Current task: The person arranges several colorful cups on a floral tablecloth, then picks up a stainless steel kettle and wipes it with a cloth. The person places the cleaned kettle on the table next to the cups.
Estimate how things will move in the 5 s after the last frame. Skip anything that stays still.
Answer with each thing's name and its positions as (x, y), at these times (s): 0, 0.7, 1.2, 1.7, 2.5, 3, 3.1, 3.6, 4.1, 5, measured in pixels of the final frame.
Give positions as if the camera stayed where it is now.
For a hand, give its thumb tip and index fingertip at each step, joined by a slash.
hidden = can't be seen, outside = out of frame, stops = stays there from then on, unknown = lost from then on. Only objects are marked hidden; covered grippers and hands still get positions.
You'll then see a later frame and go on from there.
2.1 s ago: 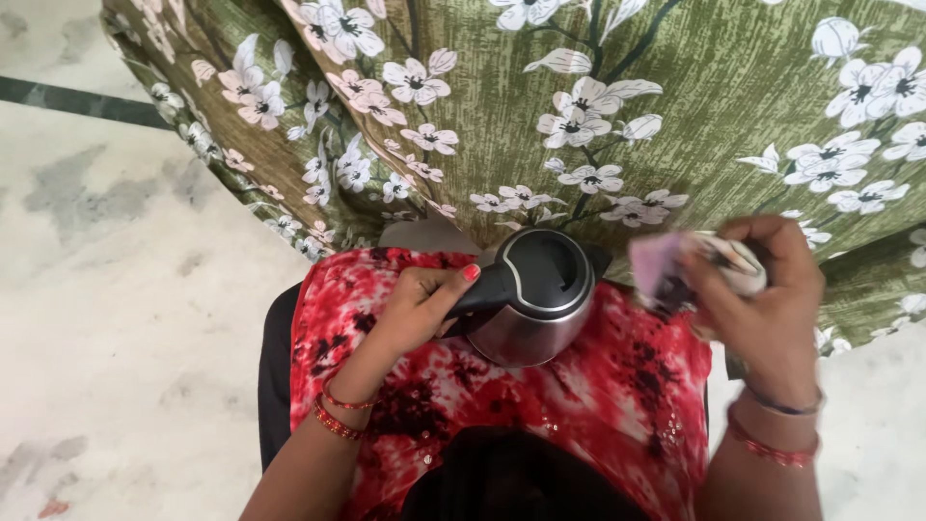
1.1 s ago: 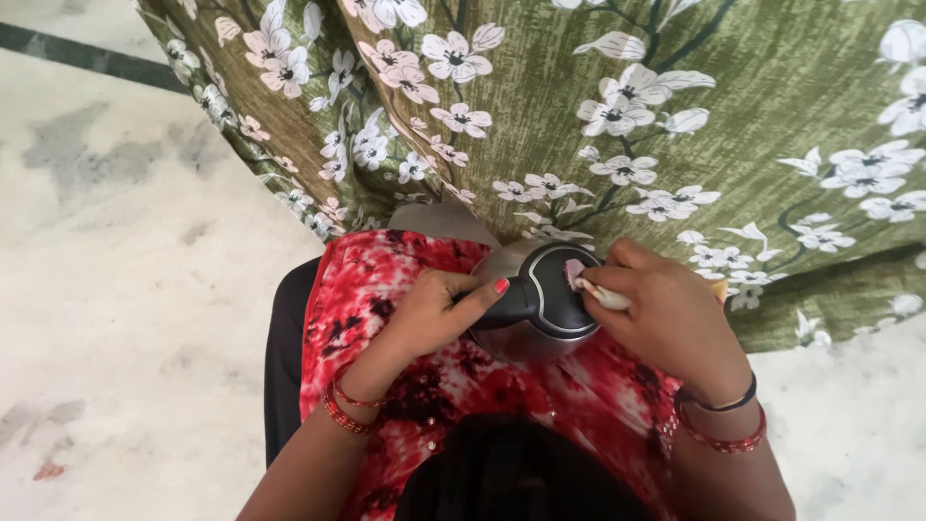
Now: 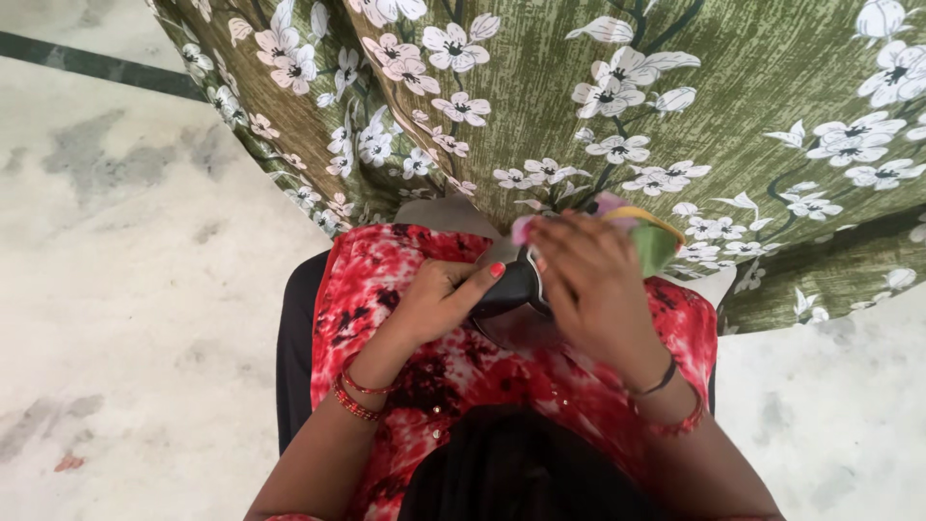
stainless steel kettle with black handle: (524, 297) (541, 292) (546, 282) (540, 284) (527, 278) (518, 274) (527, 277) (519, 347) (512, 283) (542, 276)
pink and white patterned cloth: (622, 234) (604, 249) (596, 222) (597, 215) (564, 227) (560, 237) (577, 229) (559, 223) (605, 240) (612, 193)
left hand: (494, 272)/(475, 297) (484, 264)/(472, 300) (507, 296)/(480, 264) (479, 240)/(472, 249) (469, 237)/(462, 250) (466, 242)/(462, 247) (466, 249)/(463, 247) (469, 254)/(469, 257) (407, 205)/(429, 224) (400, 202)/(428, 198)
right hand: (543, 266)/(532, 233) (613, 260)/(605, 227) (613, 232)/(596, 232) (606, 234)/(615, 193) (581, 223)/(581, 195) (522, 264)/(543, 211) (568, 244)/(590, 192) (620, 236)/(554, 237) (635, 298)/(602, 240) (640, 268)/(552, 251)

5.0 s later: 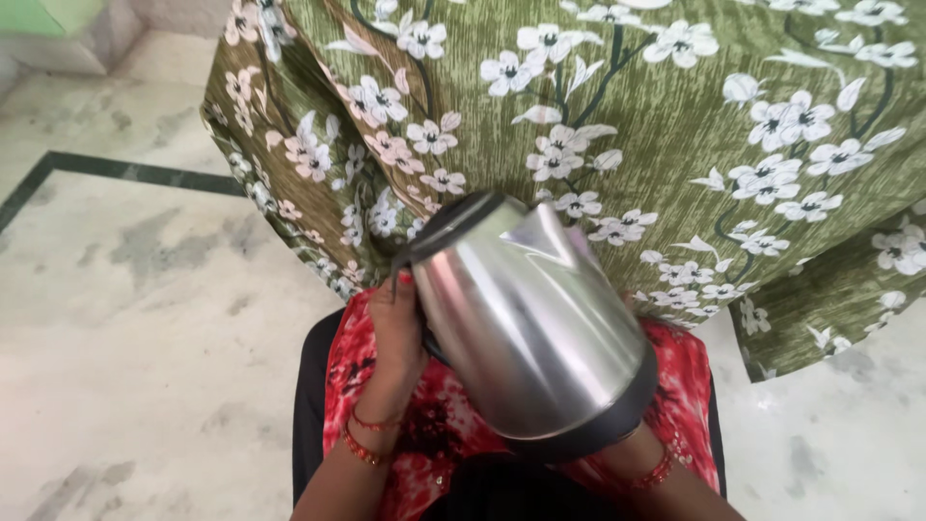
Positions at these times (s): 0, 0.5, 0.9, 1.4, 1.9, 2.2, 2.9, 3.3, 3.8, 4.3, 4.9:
stainless steel kettle with black handle: (530, 324) (542, 279) (584, 306) (509, 296) (477, 290) (502, 311) (501, 295) (445, 227) (426, 232) (441, 240) (474, 270)
pink and white patterned cloth: (582, 246) (544, 391) (570, 398) (571, 394) (543, 279) (553, 231) (559, 212) (498, 214) (458, 230) (471, 218) (526, 189)
left hand: (401, 269)/(426, 265) (445, 288)/(406, 262) (510, 345)/(507, 275) (499, 339)/(440, 199) (494, 306)/(411, 203) (518, 344)/(436, 209) (505, 326)/(433, 188) (391, 213)/(397, 144) (358, 213)/(397, 174) (380, 217)/(410, 170) (407, 243)/(448, 205)
right hand: (616, 309)/(539, 302) (641, 300)/(563, 281) (609, 292)/(579, 284) (593, 293)/(564, 307) (516, 349)/(531, 286) (566, 260)/(567, 188) (579, 237)/(569, 168) (485, 271)/(500, 188) (448, 290)/(449, 226) (456, 275)/(458, 213) (536, 194)/(528, 156)

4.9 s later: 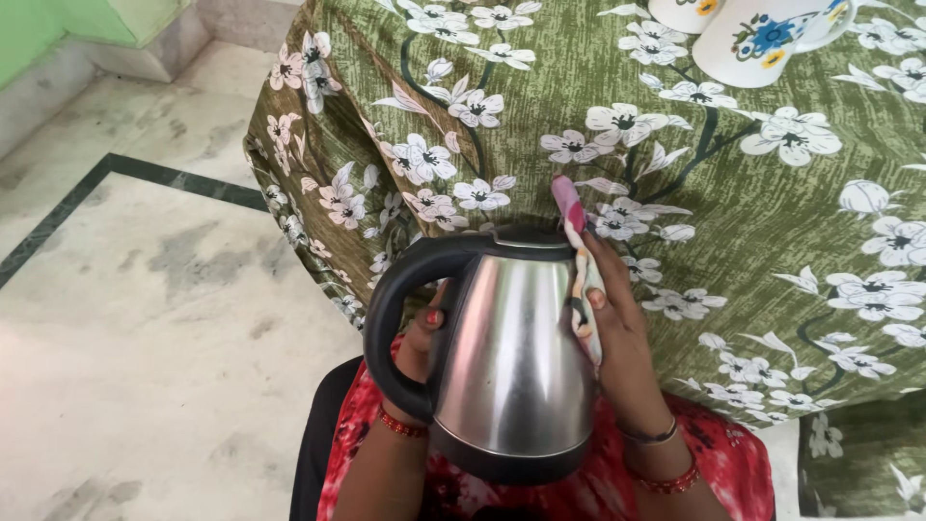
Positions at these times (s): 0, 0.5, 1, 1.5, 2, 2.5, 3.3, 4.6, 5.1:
stainless steel kettle with black handle: (509, 350) (441, 290) (539, 324) (530, 303) (543, 253) (663, 180) outside outside outside
pink and white patterned cloth: (582, 275) (565, 306) (648, 292) (532, 425) (617, 384) (693, 363) outside outside outside
left hand: (438, 312)/(488, 270) (363, 311)/(425, 260) (466, 315)/(463, 254) (474, 385)/(436, 280) (488, 359)/(407, 211) (625, 375)/(530, 116) outside outside outside
right hand: (594, 288)/(586, 235) (591, 348)/(573, 275) (623, 306)/(560, 284) (599, 347)/(535, 333) (680, 305)/(599, 287) (791, 251)/(686, 223) outside outside outside

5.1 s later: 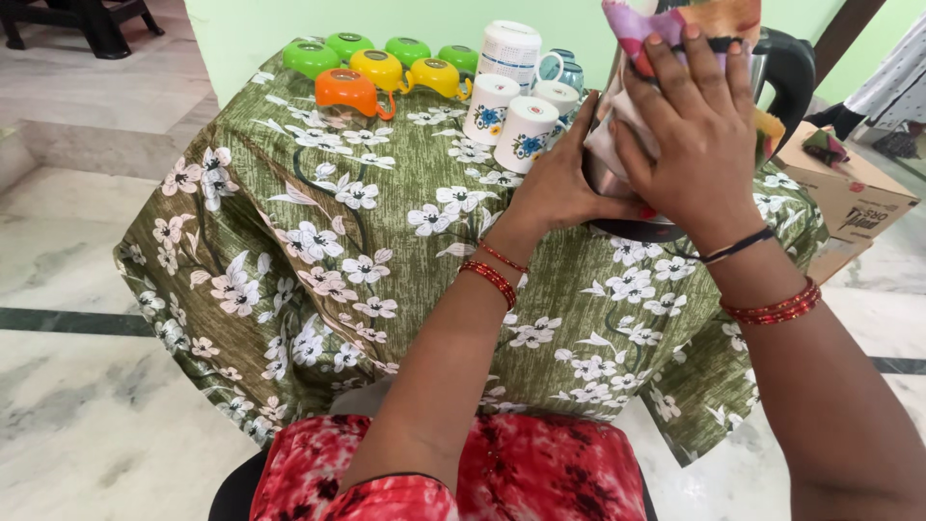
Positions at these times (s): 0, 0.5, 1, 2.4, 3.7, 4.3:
pink and white patterned cloth: (666, 87) (677, 81) (634, 124) (757, 127) (751, 164) (652, 211)
right hand: (625, 122)/(632, 76) (676, 98)/(672, 77) (618, 148)/(616, 132) (799, 58)/(796, 71) (723, 165)/(760, 147) (598, 240)/(659, 217)

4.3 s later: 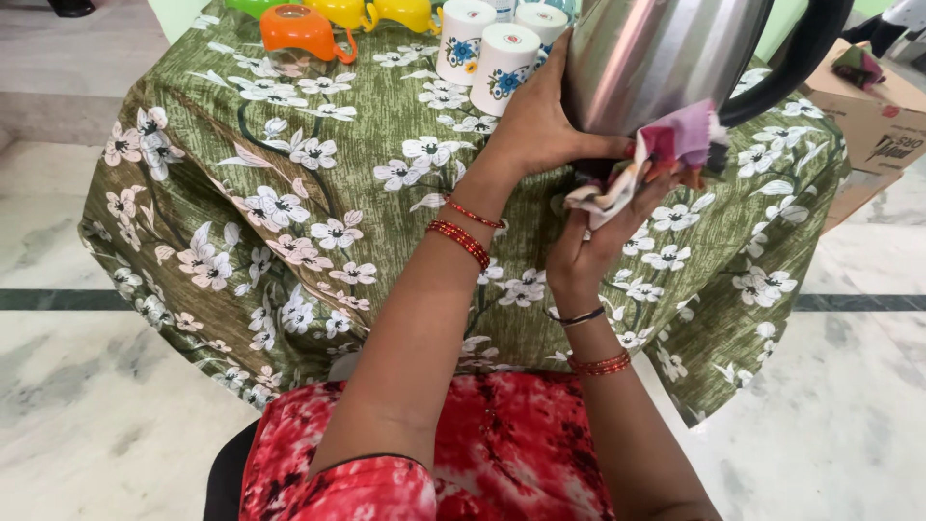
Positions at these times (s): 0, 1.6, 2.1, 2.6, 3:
stainless steel kettle with black handle: (666, 61) (661, 79) (649, 71) (648, 76) (664, 73)
pink and white patterned cloth: (651, 159) (714, 55) (634, 49) (639, 16) (602, 48)
left hand: (627, 154)/(562, 26) (631, 129)/(569, 41) (629, 152)/(574, 31) (635, 158)/(574, 40) (625, 156)/(590, 74)
right hand: (590, 196)/(659, 166) (735, 14)/outside (607, 83)/outside (644, 42)/outside (603, 100)/(611, 59)

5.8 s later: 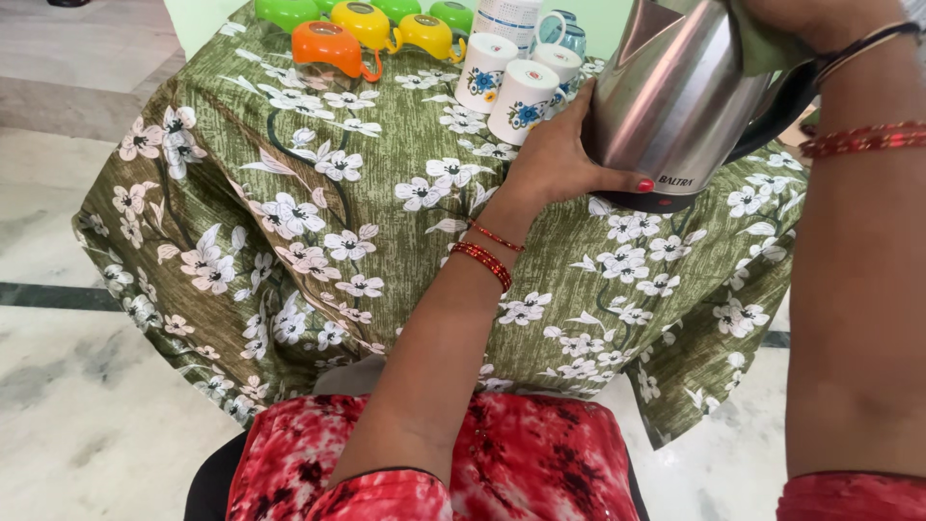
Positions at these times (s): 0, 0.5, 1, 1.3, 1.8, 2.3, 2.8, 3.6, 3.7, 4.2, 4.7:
stainless steel kettle with black handle: (683, 98) (666, 108) (669, 94) (655, 103) (647, 101) (662, 102) (661, 102) (705, 131) (699, 128) (674, 146) (686, 190)
pink and white patterned cloth: hidden hidden (648, 50) (700, 53) (707, 91) (696, 151) (701, 161) (837, 194) (810, 214) (687, 308) hidden
left hand: (647, 196)/(587, 75) (639, 190)/(582, 77) (624, 183)/(590, 107) (633, 189)/(575, 77) (627, 183)/(572, 75) (627, 164)/(574, 75) (638, 166)/(566, 72) (685, 175)/(625, 155) (686, 184)/(631, 155) (653, 234)/(600, 177) (634, 282)/(563, 176)

